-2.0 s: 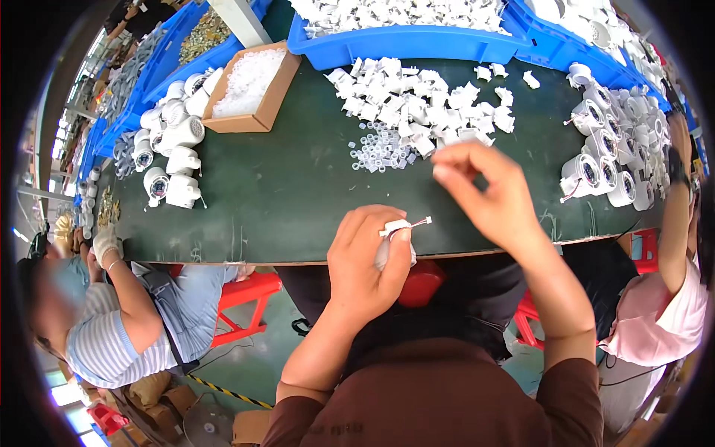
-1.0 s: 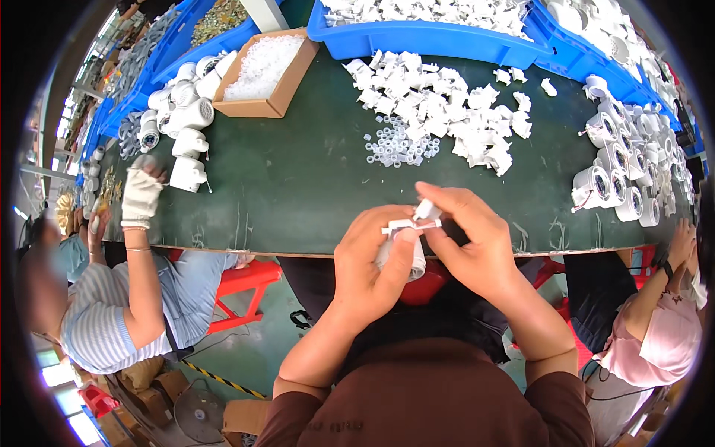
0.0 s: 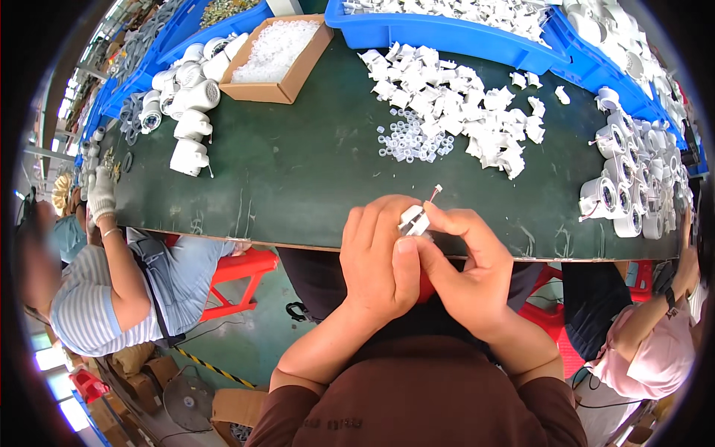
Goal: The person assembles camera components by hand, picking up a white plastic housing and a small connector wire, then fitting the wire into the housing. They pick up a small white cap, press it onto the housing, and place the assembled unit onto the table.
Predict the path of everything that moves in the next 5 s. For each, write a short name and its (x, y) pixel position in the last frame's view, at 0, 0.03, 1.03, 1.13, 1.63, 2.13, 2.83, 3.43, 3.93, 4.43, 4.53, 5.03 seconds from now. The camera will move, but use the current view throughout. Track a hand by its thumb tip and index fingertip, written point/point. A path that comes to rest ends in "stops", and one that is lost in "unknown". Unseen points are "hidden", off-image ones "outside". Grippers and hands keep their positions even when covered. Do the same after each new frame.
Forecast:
white camera housing with wire: (407, 235) (407, 234) (395, 242) (392, 247) (390, 251) (401, 244) (431, 234) (437, 236) (420, 244) (205, 139) (192, 135) (192, 136)
white camera housing with wire: (598, 198) (598, 198) (598, 198) (598, 198) (598, 198) (598, 198) (598, 198) (598, 198) (598, 198) (598, 198) (598, 198) (577, 180)
small white plastic cap: (418, 225) (418, 224) (395, 222) (396, 222) (409, 241) (421, 225) hidden hidden hidden hidden hidden hidden
left hand: (412, 233)/(415, 204) (413, 233)/(415, 204) (398, 235)/(402, 209) (395, 232)/(397, 207) (403, 249)/(409, 226) (419, 236)/(416, 215) (447, 231)/(439, 215) (452, 229)/(443, 208) (432, 237)/(429, 224) (227, 135)/(208, 130) (216, 129)/(191, 128) (346, 188)/(325, 150)
right hand: (421, 247)/(424, 212) (420, 245)/(424, 210) (414, 237)/(412, 212) (418, 228)/(414, 210) (431, 231)/(426, 235) (436, 160)/(436, 155) (461, 223)/(458, 211) (451, 211)/(455, 201) (451, 215)/(449, 211) (574, 205)/(604, 181) (579, 208)/(602, 186) (573, 194)/(592, 163)

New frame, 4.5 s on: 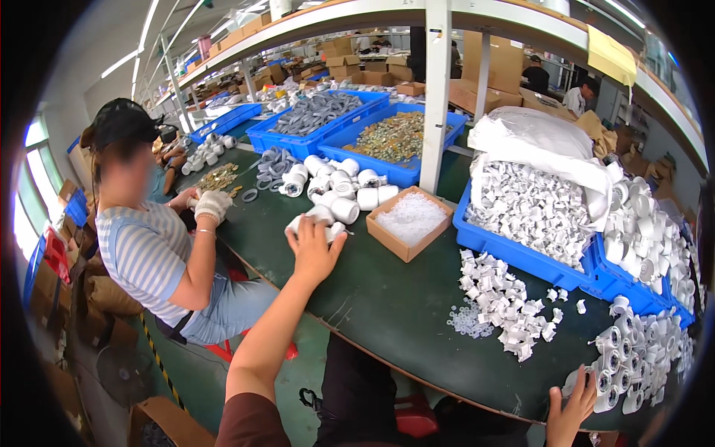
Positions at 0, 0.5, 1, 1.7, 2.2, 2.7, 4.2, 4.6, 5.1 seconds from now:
white camera housing with wire: (579, 383) (571, 370) (475, 381) (439, 375) (445, 377) (433, 372) (438, 378) (441, 387) (432, 382)
small white plastic cap: hidden hidden hidden hidden hidden hidden (533, 345) (463, 362) (461, 366)
left hand: (346, 240)/(329, 224) (417, 331)/(420, 303) (459, 410)/(476, 357) (439, 388)/(451, 359) (446, 386)/(453, 364) (435, 368)/(440, 361) (444, 371)/(447, 366) (448, 362)/(455, 367) (440, 362)/(445, 363)
right hand: (565, 389)/(589, 373) (566, 381)/(587, 357) (477, 407)/(479, 380) (453, 382)/(452, 374) (465, 375)/(468, 370) (452, 376)/(454, 370) (534, 347)/(537, 338) (469, 381)/(468, 369) (464, 377)/(462, 357)

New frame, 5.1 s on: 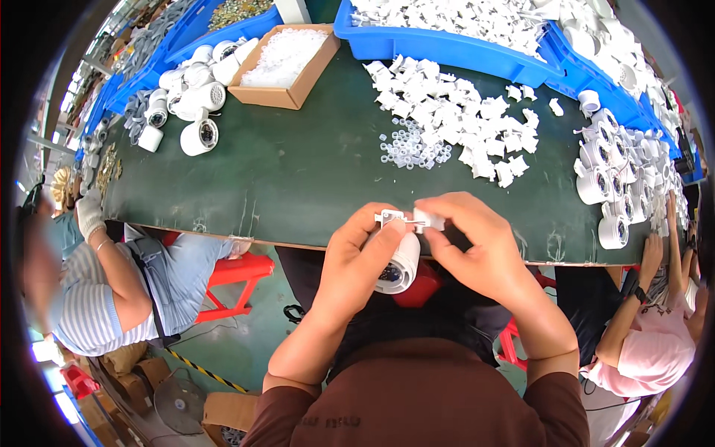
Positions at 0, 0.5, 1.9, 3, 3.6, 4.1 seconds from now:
white camera housing with wire: (395, 260) (382, 237) (400, 247) (397, 242) (226, 107) (226, 107)
white camera housing with wire: (593, 186) (593, 186) (593, 186) (593, 186) (593, 186) (484, 227)
small white plastic cap: (428, 219) (404, 223) (417, 230) (412, 226) hidden hidden
small clear plastic ring: hidden hidden (446, 176) (419, 219) hidden hidden
left hand: (394, 225)/(404, 222) (387, 225)/(392, 191) (413, 238)/(412, 216) (410, 233)/(409, 217) (285, 195)/(269, 161) (447, 258)/(440, 204)
right hand: (439, 232)/(423, 206) (406, 241)/(401, 202) (450, 180)/(452, 178) (427, 219)/(419, 211) (578, 186)/(608, 166) (470, 251)/(505, 206)

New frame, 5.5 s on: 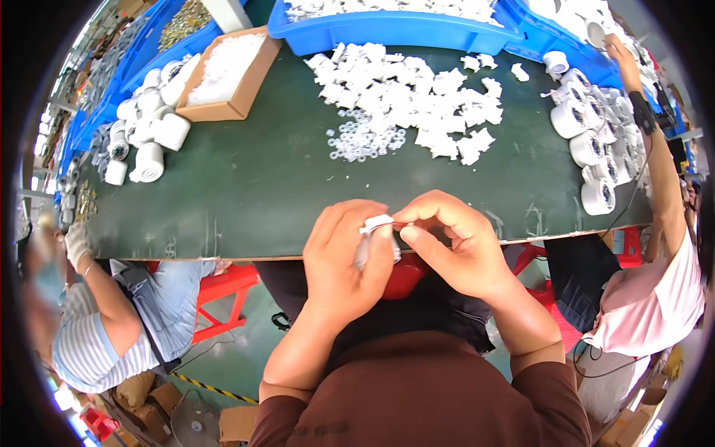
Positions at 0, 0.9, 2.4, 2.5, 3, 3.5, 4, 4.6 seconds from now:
white camera housing with wire: (374, 246) (364, 273) (334, 252) (330, 253) (342, 244) (348, 243) (345, 247) (341, 249)
small white plastic cap: hidden (403, 215) (358, 226) (358, 227) (370, 218) (371, 225) (369, 233) (357, 236)
small clear plastic ring: hidden hidden hidden hidden (379, 154) (381, 220) (372, 221) hidden
left hand: (379, 228)/(379, 217) (359, 229)/(383, 231) (367, 235)/(359, 209) (366, 235)/(359, 212) (369, 228)/(360, 210) (373, 233)/(367, 214) (373, 234)/(365, 215) (355, 239)/(348, 228)
right hand: (412, 227)/(409, 220) (415, 233)/(404, 189) (380, 236)/(371, 211) (387, 214)/(382, 203) (394, 159)/(390, 152) (392, 225)/(381, 215) (379, 223)/(378, 217) (380, 228)/(371, 221)

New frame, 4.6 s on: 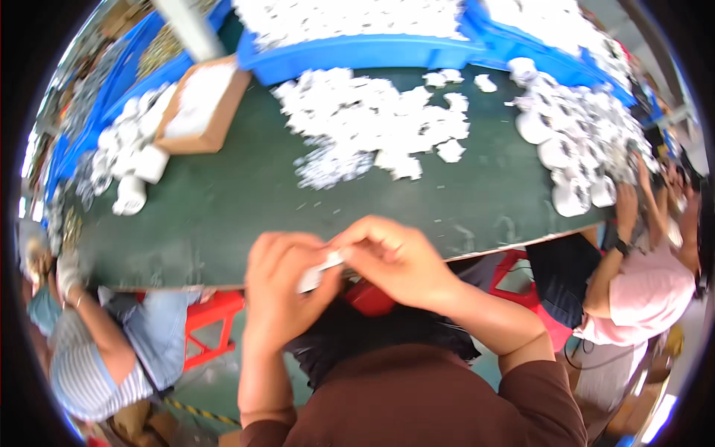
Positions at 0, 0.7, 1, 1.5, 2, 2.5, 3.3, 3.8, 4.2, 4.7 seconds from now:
white camera housing with wire: (312, 276) (142, 213) stops
white camera housing with wire: (534, 125) (502, 142) (369, 252) (334, 266) (340, 262) (331, 272) (334, 300) (296, 278) (290, 276) (297, 277)
small white plastic cap: hidden hidden hidden hidden hidden (404, 166) (361, 232) (335, 252) (330, 248) (321, 249)
left hand: (328, 264)/(320, 254) (298, 259)/(288, 229) (386, 280)/(346, 210) (354, 266)/(348, 232) (350, 250)/(349, 237) (342, 252)/(342, 243) (342, 275)/(359, 262) (321, 251)/(315, 228) (316, 261)/(317, 227) (332, 261)/(321, 235)
right hand: (351, 251)/(342, 245) (493, 155)/(518, 124) (396, 271)/(376, 256) (368, 259)/(361, 248) (365, 246)/(361, 239) (412, 176)/(409, 150) (359, 251)/(345, 216) (343, 267)/(325, 229) (339, 269)/(323, 233) (335, 268)/(324, 235)

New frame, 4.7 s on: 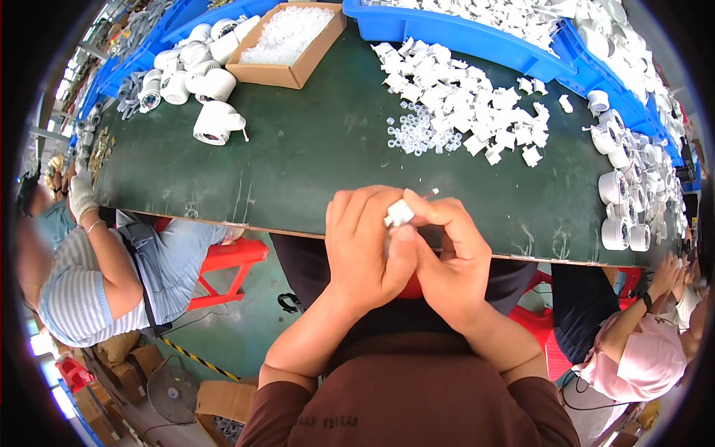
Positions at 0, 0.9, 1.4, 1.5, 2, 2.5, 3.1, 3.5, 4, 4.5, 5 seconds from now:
white camera housing with wire: (397, 230) (393, 233) (395, 230) (396, 231) (393, 231) (314, 177) (205, 119) stops
white camera housing with wire: (606, 137) (606, 137) (606, 137) (606, 137) (606, 137) (606, 137) (574, 156) (424, 221) (415, 231) (418, 236) (404, 233)
small white plastic cap: (400, 212) (406, 217) (402, 221) (401, 221) (400, 216) (313, 166) hidden hidden hidden hidden hidden
small clear plastic ring: hidden (431, 188) (412, 213) (409, 209) (408, 208) hidden hidden hidden hidden hidden hidden
left hand: (411, 227)/(404, 198) (402, 228)/(400, 206) (403, 225)/(403, 204) (401, 226)/(402, 205) (398, 220)/(398, 205) (310, 175)/(302, 166) (220, 124)/(195, 104) (440, 231)/(426, 180) (416, 221)/(419, 202) (423, 224)/(423, 211) (404, 213)/(407, 210)
right hand: (406, 236)/(409, 199) (439, 194)/(443, 188) (420, 217)/(411, 204) (417, 215)/(413, 204) (419, 206)/(409, 199) (489, 181)/(494, 166) (561, 174)/(592, 137) (427, 256)/(438, 192) (440, 227)/(444, 217) (444, 224)/(442, 215) (488, 162)/(495, 136)

